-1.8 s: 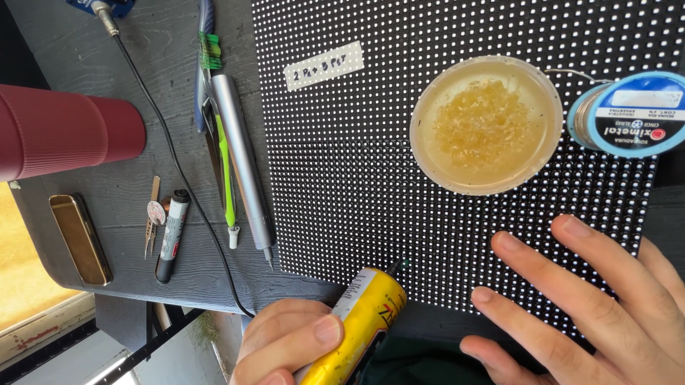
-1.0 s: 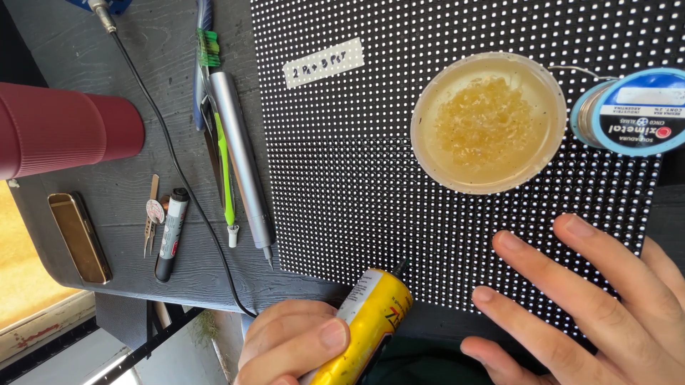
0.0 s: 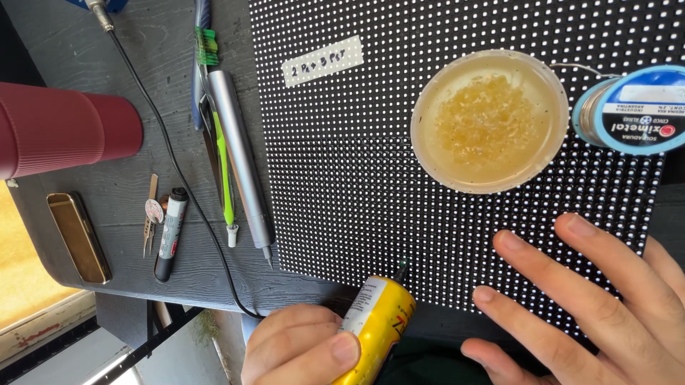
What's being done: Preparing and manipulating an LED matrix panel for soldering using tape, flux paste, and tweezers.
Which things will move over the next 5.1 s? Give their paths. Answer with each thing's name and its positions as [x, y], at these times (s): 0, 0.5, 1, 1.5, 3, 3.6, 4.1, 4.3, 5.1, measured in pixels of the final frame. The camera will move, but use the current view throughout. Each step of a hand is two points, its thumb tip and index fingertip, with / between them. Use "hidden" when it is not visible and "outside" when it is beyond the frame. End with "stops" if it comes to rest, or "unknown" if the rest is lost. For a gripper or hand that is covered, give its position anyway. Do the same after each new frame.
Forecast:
yellow glue tube: [376, 328] [376, 327] [377, 329] [375, 328] [342, 331] [349, 325] [350, 324] [350, 325] [359, 324]
left hand: [341, 365]/[346, 341] [346, 365]/[348, 340] [346, 359]/[349, 344] [343, 362]/[347, 344] [302, 370]/[303, 342] [265, 375]/[304, 336] [266, 380]/[297, 341] [265, 377]/[303, 336] [323, 361]/[334, 333]

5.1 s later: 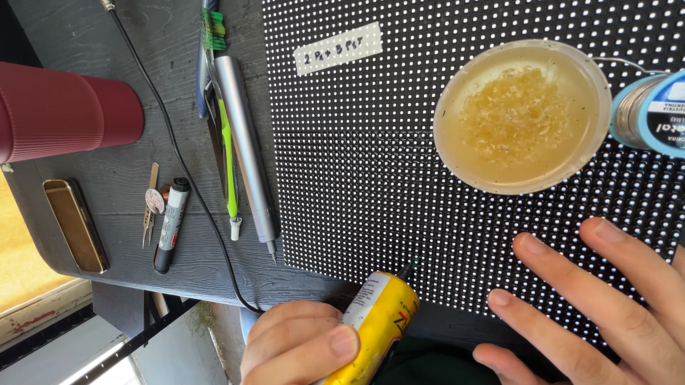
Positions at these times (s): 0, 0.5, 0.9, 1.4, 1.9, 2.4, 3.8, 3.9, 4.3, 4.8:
left hand: [337, 364]/[347, 335] [343, 367]/[348, 339] [344, 367]/[347, 338] [344, 367]/[349, 339] [347, 368]/[350, 339] [348, 369]/[354, 343] [355, 358]/[355, 347] [356, 357]/[356, 346] [354, 357]/[354, 346] [347, 360]/[351, 335]

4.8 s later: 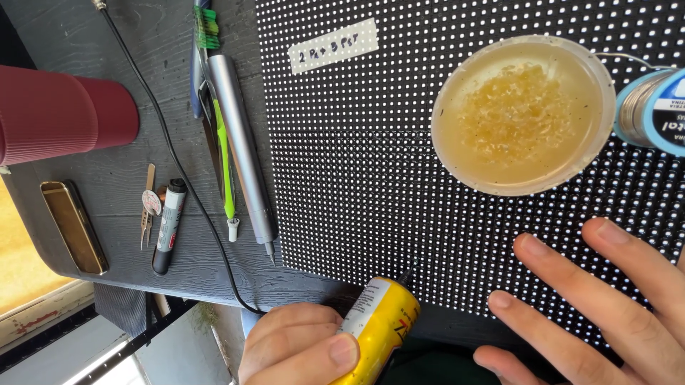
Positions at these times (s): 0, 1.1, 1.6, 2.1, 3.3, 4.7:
yellow glue tube: [378, 329] [384, 328] [381, 327] [378, 325] [387, 331] outside
left hand: [340, 366]/[344, 340] [348, 374]/[352, 341] [346, 371]/[352, 339] [344, 371]/[350, 338] [352, 363]/[354, 346] outside
right hand: [485, 343]/[501, 292] [484, 345]/[502, 294] [485, 345]/[502, 294] [485, 346]/[502, 293] [484, 343]/[502, 291] outside

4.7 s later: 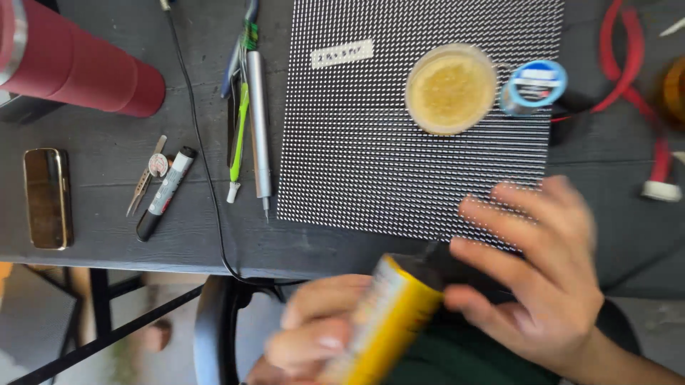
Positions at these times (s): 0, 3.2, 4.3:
yellow glue tube: [385, 321] hidden outside
small white tube cap: [232, 192] hidden outside

